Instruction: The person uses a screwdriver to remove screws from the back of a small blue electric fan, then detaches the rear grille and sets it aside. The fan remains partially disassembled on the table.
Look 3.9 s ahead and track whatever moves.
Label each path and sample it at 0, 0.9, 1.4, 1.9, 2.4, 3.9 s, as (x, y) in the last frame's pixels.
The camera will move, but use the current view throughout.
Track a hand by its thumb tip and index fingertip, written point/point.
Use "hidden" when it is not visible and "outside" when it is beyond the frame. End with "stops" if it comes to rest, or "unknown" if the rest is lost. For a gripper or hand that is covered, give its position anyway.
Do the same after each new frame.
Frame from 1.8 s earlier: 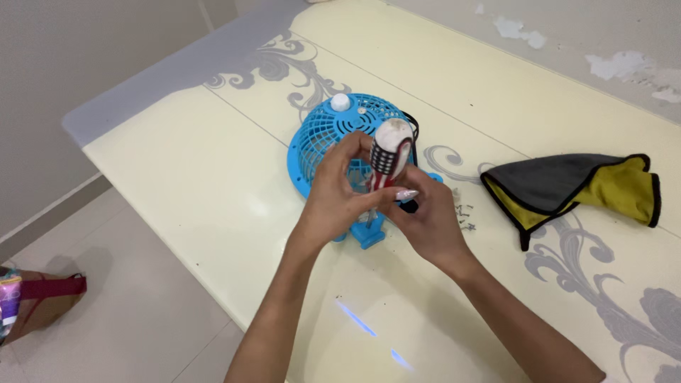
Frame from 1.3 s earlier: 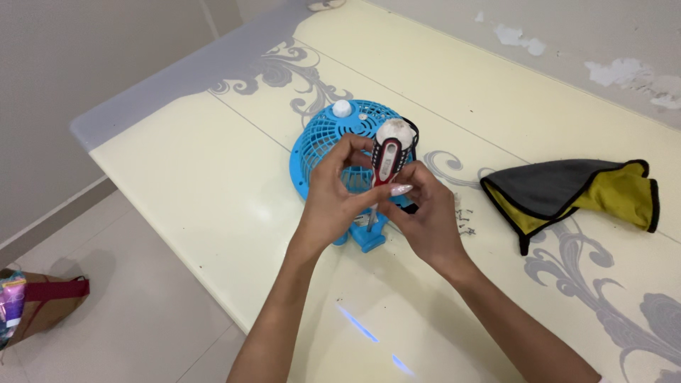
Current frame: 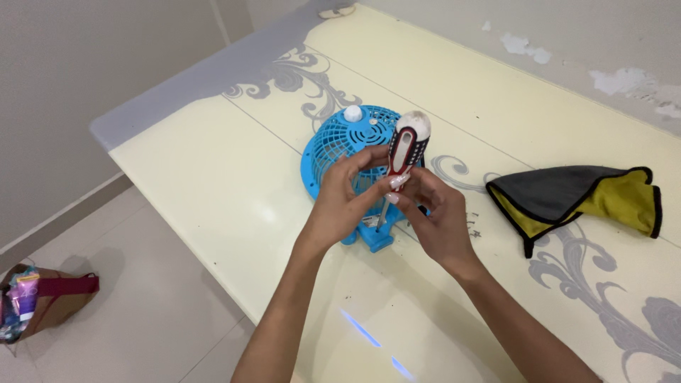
left hand: (400, 181)/(399, 154) (396, 186)/(394, 154) (402, 181)/(393, 149) (408, 177)/(401, 146) (410, 178)/(402, 147) (410, 192)/(389, 163)
right hand: (392, 196)/(393, 175) (388, 201)/(390, 182) (390, 196)/(393, 176) (392, 192)/(393, 179) (392, 192)/(392, 180) (381, 208)/(402, 186)

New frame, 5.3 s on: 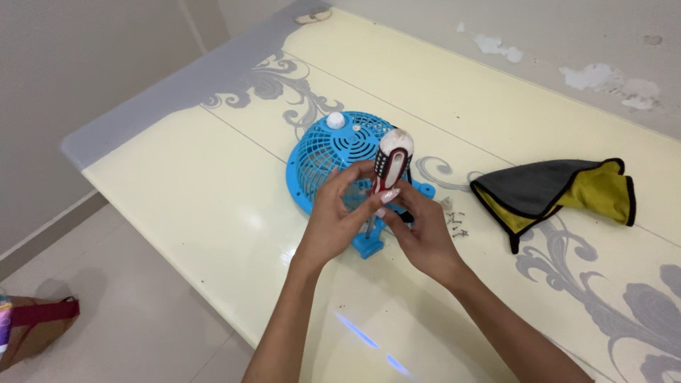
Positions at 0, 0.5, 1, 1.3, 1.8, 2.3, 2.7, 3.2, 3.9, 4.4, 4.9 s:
flag-patterned screwdriver: (385, 183) (385, 183) (378, 195) (385, 191) (381, 188) (390, 187) (386, 191) (389, 200) (384, 203) (376, 197) (370, 197)
left hand: (391, 196)/(383, 172) (392, 196)/(383, 170) (384, 206)/(381, 167) (348, 146)/(367, 140) (358, 154)/(357, 129) stops
right hand: (380, 211)/(378, 187) (381, 210)/(377, 186) (375, 215)/(380, 200) (378, 209)/(372, 200) (356, 197)/(371, 177) (373, 202)/(363, 165) (369, 196)/(396, 168) (365, 204)/(399, 172) (368, 214)/(383, 186) (362, 219)/(389, 190) (362, 218)/(376, 194)

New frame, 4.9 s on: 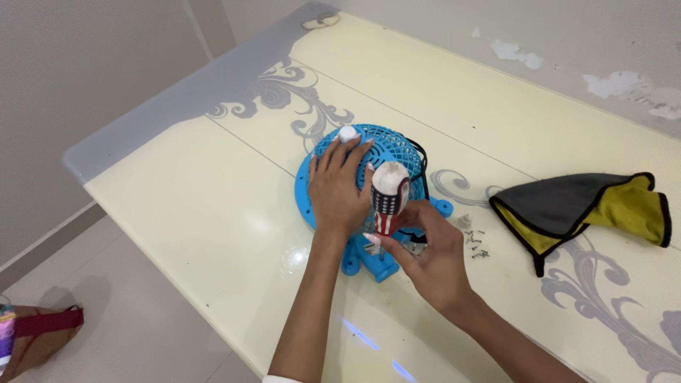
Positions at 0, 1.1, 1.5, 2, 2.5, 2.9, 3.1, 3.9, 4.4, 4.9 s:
flag-patterned screwdriver: (386, 217) (417, 194) (439, 121) (432, 150) (449, 156) (447, 162) (445, 163) (443, 168) (393, 153) (375, 196)
small blue electric fan: (361, 185) (360, 183) (361, 181) (366, 178) (370, 162) (368, 168) (366, 169) (365, 180) (354, 195) (357, 194)
left hand: (368, 166)/(369, 142) (368, 167)/(368, 141) (344, 197)/(301, 173) (324, 190)/(303, 176) (327, 183)/(303, 153) (323, 184)/(301, 158) (324, 184)/(299, 157) (328, 193)/(301, 163) (352, 202)/(348, 172) (365, 216)/(347, 172)
right hand: (378, 240)/(393, 214) (402, 219)/(406, 199) (436, 126)/(423, 148) (435, 140)/(418, 152) (446, 149)/(435, 131) (448, 159)/(436, 139) (447, 160)/(436, 139) (446, 165)/(433, 147) (382, 164)/(385, 165) (366, 206)/(371, 198)

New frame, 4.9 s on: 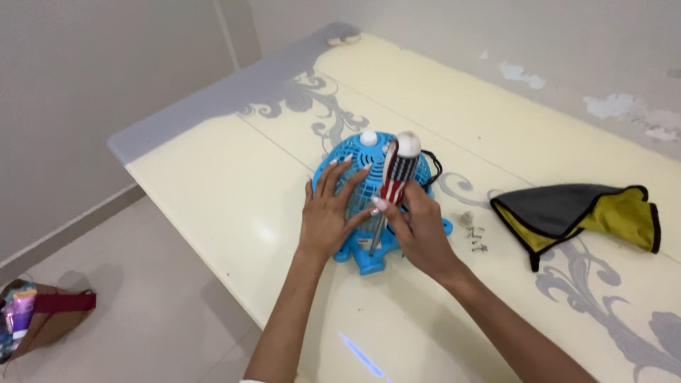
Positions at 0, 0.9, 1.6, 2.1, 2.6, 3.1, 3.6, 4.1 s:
flag-patterned screwdriver: (390, 191) (373, 207) (395, 211) (389, 215) (383, 218) (387, 196) (385, 215) (388, 219)
left hand: (378, 212)/(365, 167) (367, 206)/(360, 166) (445, 136)/(477, 166) (415, 149)/(436, 124) (446, 139)/(480, 160) (381, 129)/(408, 166) (391, 151)/(418, 176) (410, 201)/(406, 183)
right hand: (381, 200)/(387, 193) (366, 230)/(367, 217) (385, 233)/(374, 232) (379, 214)/(389, 188) (359, 245)/(362, 225) (371, 233)/(380, 193) (381, 233)/(400, 183) (376, 244)/(383, 222)

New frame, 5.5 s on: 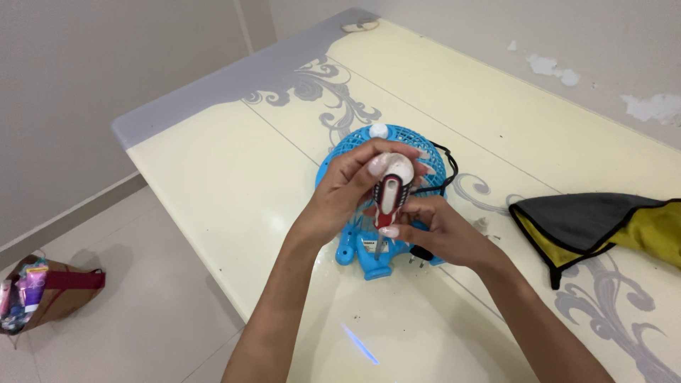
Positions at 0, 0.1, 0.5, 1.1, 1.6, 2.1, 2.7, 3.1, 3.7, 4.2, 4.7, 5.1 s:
left hand: (383, 159)/(411, 153) (399, 174)/(401, 154) (395, 134)/(411, 152) (395, 155)/(418, 156) (430, 184)/(406, 147) (408, 191)/(407, 153) (407, 210)/(415, 158) (418, 207)/(409, 147) (417, 211)/(395, 169) (402, 213)/(392, 165) (387, 199)/(389, 155) (400, 210)/(387, 161)
right hand: (388, 233)/(381, 229) (383, 237)/(377, 223) (378, 236)/(376, 226) (385, 230)/(382, 216) (377, 238)/(383, 217) (383, 238)/(382, 207) (391, 230)/(380, 213) (379, 230)/(381, 208) (377, 231)/(384, 210) (378, 236)/(382, 203) (384, 223)/(376, 205) (375, 231)/(384, 214)

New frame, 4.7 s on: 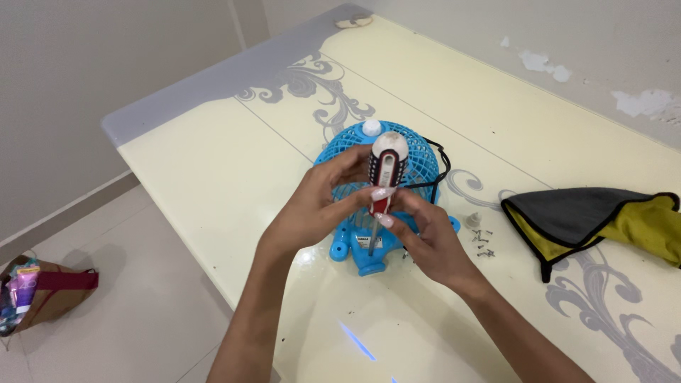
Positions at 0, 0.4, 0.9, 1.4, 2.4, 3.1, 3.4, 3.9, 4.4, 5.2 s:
flag-patterned screwdriver: (382, 194) (381, 198) (381, 199) (383, 194) (395, 190) (388, 210) (388, 211) (390, 206) (393, 208) (386, 198)
left hand: (383, 195)/(385, 151) (396, 207)/(383, 157) (397, 209)/(384, 165) (384, 208)/(381, 168) (387, 199)/(387, 162) (386, 228)/(388, 194) (398, 227)/(383, 190) (390, 225)/(384, 188) (393, 229)/(388, 200) (388, 218)/(383, 188)
right hand: (381, 220)/(372, 202) (371, 228)/(380, 211) (369, 232)/(385, 210) (378, 228)/(379, 201) (380, 218)/(391, 199) (378, 235)/(378, 213) (378, 237)/(391, 223) (380, 231)/(384, 215) (381, 232)/(381, 223) (376, 228)/(374, 214)

